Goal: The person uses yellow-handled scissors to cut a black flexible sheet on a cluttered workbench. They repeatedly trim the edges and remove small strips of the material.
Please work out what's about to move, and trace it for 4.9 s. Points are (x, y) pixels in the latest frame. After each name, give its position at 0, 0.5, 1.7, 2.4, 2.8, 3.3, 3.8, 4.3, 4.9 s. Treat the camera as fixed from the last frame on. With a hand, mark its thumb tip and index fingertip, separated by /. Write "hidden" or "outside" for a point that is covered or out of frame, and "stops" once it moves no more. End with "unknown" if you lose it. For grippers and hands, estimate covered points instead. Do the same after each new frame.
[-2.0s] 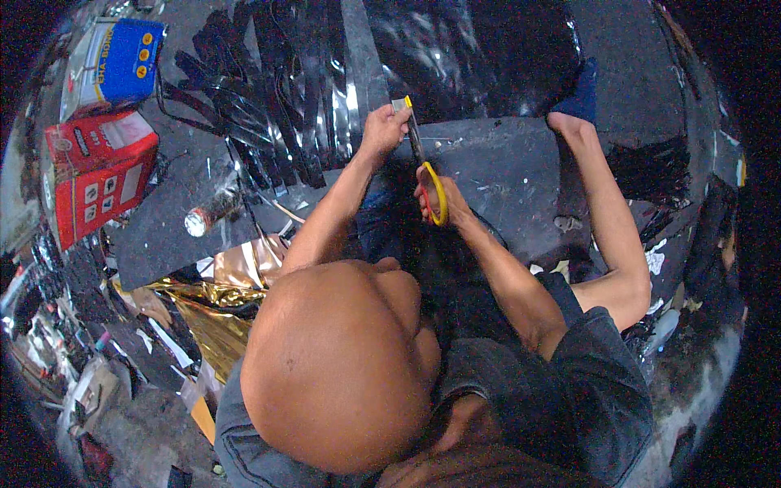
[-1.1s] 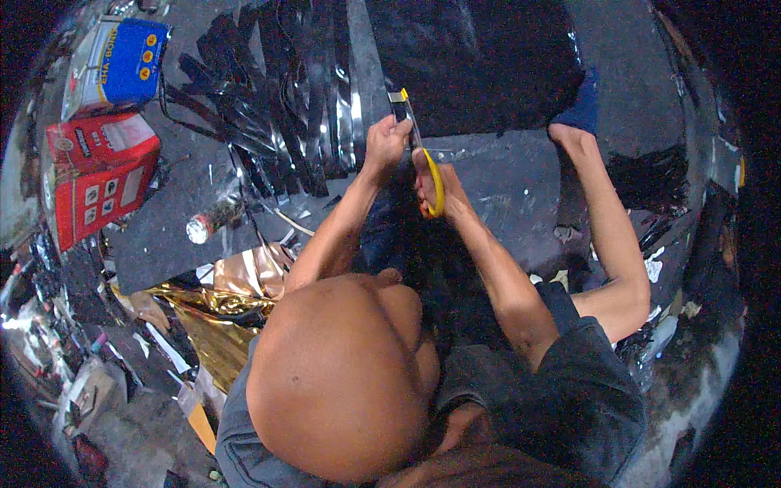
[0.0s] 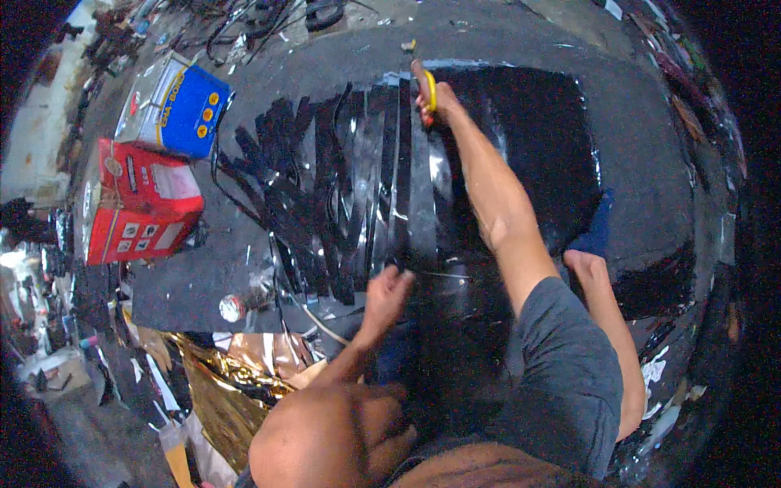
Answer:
yellow and orange handled scissors: (422, 81) (487, 238) (431, 302) (430, 287) (431, 287) (431, 287) (431, 271) (430, 180) (416, 86)
glossy black sheet: (512, 159) (506, 155) (498, 193) (491, 197) (492, 189) (493, 188) (494, 186) (498, 157) (504, 156)
left hand: (409, 270)/(400, 275) (452, 228)/(432, 218) (424, 220)/(420, 227) (426, 248)/(416, 258) (427, 247)/(419, 259) (427, 250)/(418, 262) (425, 249)/(418, 260) (426, 254)/(413, 267) (405, 274)/(392, 288)
right hand: (418, 70)/(423, 103) (506, 230)/(477, 260) (440, 303)/(421, 328) (431, 292)/(421, 318) (429, 292)/(426, 319) (432, 287)/(427, 317) (425, 271)/(425, 301) (425, 175)/(430, 209) (408, 77)/(419, 108)

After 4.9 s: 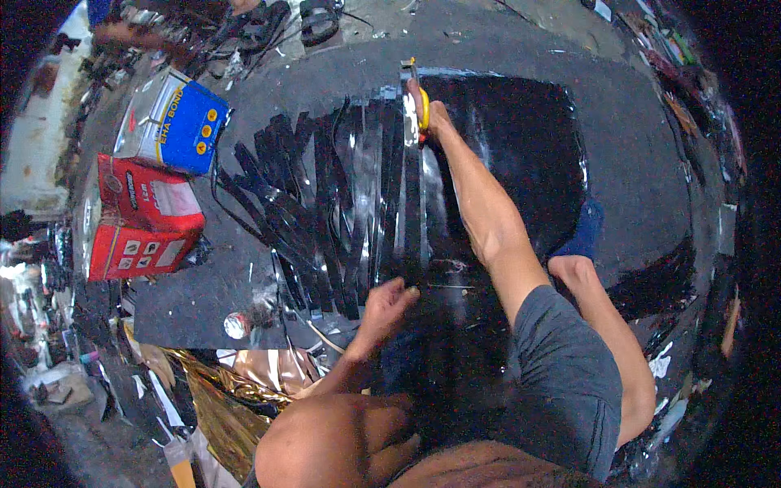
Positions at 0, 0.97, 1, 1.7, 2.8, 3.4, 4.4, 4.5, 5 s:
yellow and orange handled scissors: (417, 95) (443, 337) (443, 334) (450, 323) (453, 297) (453, 292) (443, 163) (442, 146) (452, 89)
glossy black sheet: (506, 165) (502, 204) (503, 204) (504, 200) (505, 202) (502, 200) (508, 162) (509, 165) (514, 169)
narrow black strip: (411, 189) (396, 207) (396, 207) hidden hidden hidden hidden hidden hidden
narrow black strip: hidden hidden hidden hidden hidden hidden (435, 176) (437, 173) (404, 187)
left hand: (411, 286)/(399, 300) (434, 242)/(433, 249) (435, 241)/(435, 249) (435, 240)/(434, 246) (447, 259)/(445, 268) (447, 258)/(444, 270) (444, 263)/(429, 278) (446, 265)/(430, 281) (391, 285)/(377, 284)
right hand: (410, 87)/(420, 118) (456, 340)/(434, 367) (455, 338)/(433, 364) (461, 326)/(438, 351) (457, 303)/(443, 326) (453, 294)/(447, 322) (438, 154)/(438, 177) (439, 137)/(438, 157) (447, 81)/(451, 113)

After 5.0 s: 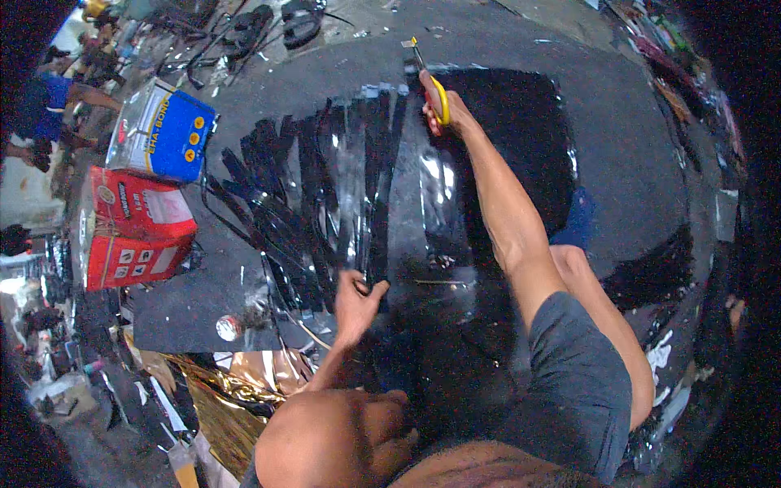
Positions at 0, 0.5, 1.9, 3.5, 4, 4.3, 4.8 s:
yellow and orange handled scissors: (430, 84) (472, 281) (449, 295) (425, 120) (476, 125) (500, 244) (468, 271)
glossy black sheet: (498, 161) (494, 176) (497, 197) (497, 160) (504, 163) (502, 163) (474, 176)
narrow black strip: hidden hidden hidden (422, 176) (393, 173) (390, 170) hidden
left hand: (378, 284)/(364, 283) (438, 236)/(429, 237) (443, 254)/(441, 261) (434, 265)/(425, 279) (403, 263)/(376, 239) (452, 210)/(433, 204) (416, 199)/(407, 211)
right hand: (424, 76)/(430, 108) (487, 276)/(460, 302) (449, 299)/(440, 322) (421, 110)/(427, 139) (477, 111)/(468, 145) (519, 240)/(486, 267) (485, 265)/(460, 297)

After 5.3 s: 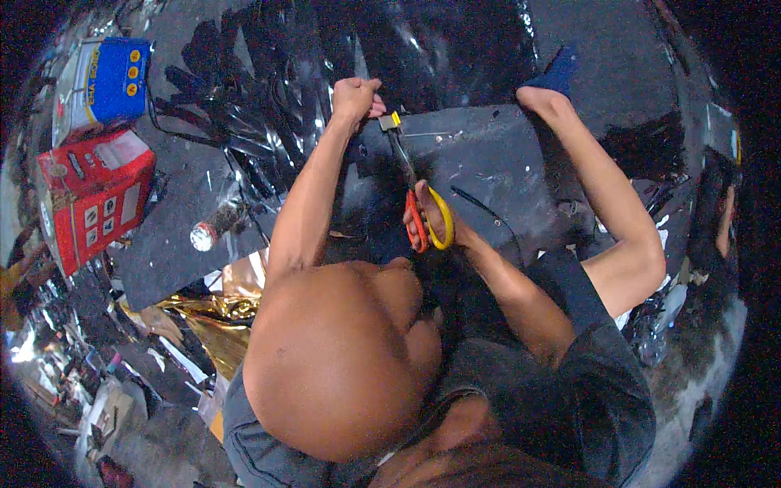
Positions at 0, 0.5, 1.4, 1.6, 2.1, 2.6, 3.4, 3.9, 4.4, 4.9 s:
yellow and orange handled scissors: (416, 188) (412, 167) (414, 162) (410, 164) (415, 162) (412, 155) (404, 146) (407, 144) (404, 131) (379, 49)
glossy black sheet: (439, 51) (445, 29) (448, 44) (445, 47) (445, 46) (449, 43) (441, 31) (443, 34) (441, 35) (432, 6)
left hand: (380, 83)/(378, 93) (378, 82)/(378, 92) (393, 112)/(390, 117) (391, 111)/(388, 117) (381, 90)/(380, 92) (392, 105)/(386, 118) (387, 97)/(384, 112) (390, 101)/(387, 115) stops
right hand: (426, 183)/(410, 223) (422, 172)/(401, 194) (417, 164)/(412, 197) (425, 161)/(408, 195) (433, 160)/(411, 193) (412, 155)/(409, 188) (398, 145)/(405, 169) (406, 147)/(409, 181) (397, 130)/(407, 162) (378, 41)/(390, 79)

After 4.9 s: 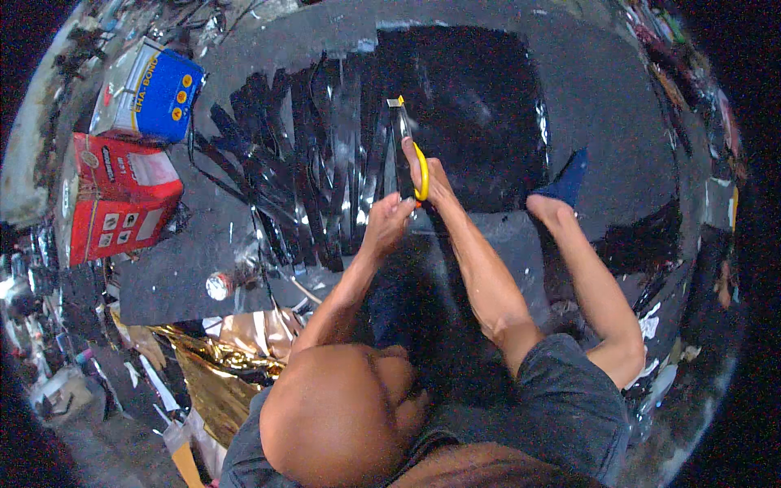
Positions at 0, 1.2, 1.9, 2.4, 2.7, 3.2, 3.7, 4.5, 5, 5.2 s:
yellow and orange handled scissors: (411, 146) (476, 137) (470, 244) (431, 273) (438, 264) (435, 253) (435, 248) (424, 151) (411, 68) (399, 44)
glossy black sheet: (466, 115) (465, 114) (474, 146) (474, 154) (471, 151) (474, 149) (474, 146) (472, 117) stops
pile of black strips: (295, 161) (297, 156) (279, 166) stops
narrow black strip: (398, 137) (369, 117) hidden hidden hidden hidden hidden hidden hidden hidden
narrow black strip: hidden hidden hidden hidden hidden hidden hidden (419, 138) (414, 107) (402, 117)
left hand: (415, 201)/(414, 212) (410, 164)/(411, 132) (412, 175)/(394, 163) (413, 187)/(412, 194) (415, 185)/(414, 190) (425, 209)/(421, 218) (425, 209)/(421, 220) (428, 210)/(422, 221) (419, 218)/(412, 230) (404, 236)/(394, 247)
right hand: (412, 139)/(416, 175) (492, 130)/(459, 166) (483, 240)/(460, 269) (447, 272)/(421, 302) (452, 261)/(428, 291) (437, 256)/(429, 282) (434, 250)/(431, 278) (424, 141)/(423, 174) (403, 56)/(407, 82) (397, 31)/(400, 65)

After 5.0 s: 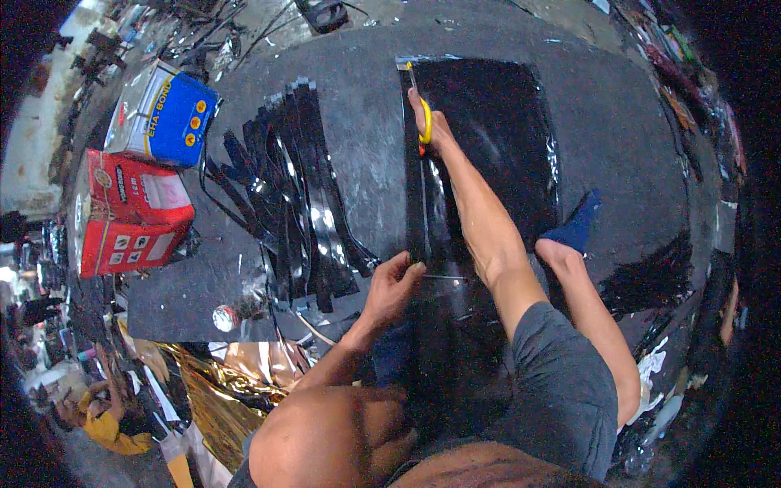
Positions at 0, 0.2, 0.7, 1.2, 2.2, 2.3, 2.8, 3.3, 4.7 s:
yellow and orange handled scissors: (419, 105) (406, 79) (487, 229) (434, 324) (438, 293) (438, 293) (440, 272) (438, 167) (466, 305)
glossy black sheet: (486, 152) (484, 157) (484, 157) (477, 193) (481, 194) (479, 195) (479, 179) (484, 158) (484, 170)
narrow black strip: (411, 165) (400, 172) (392, 225) stops
narrow black strip: hidden hidden hidden hidden hidden hidden hidden (425, 174) (390, 182)
left hand: (421, 264)/(413, 276) (405, 281)/(395, 291) (439, 241)/(418, 225) (424, 223)/(422, 230) (432, 248)/(430, 254) (432, 248)/(430, 255) (434, 244)/(431, 254) (436, 247)/(424, 261) (446, 230)/(431, 226)
right hand: (410, 93)/(414, 118) (404, 66)/(407, 101) (501, 221)/(479, 255) (444, 326)/(425, 350) (434, 299)/(429, 319) (432, 298)/(428, 318) (438, 277)/(436, 303) (433, 156)/(432, 177) (484, 302)/(451, 327)

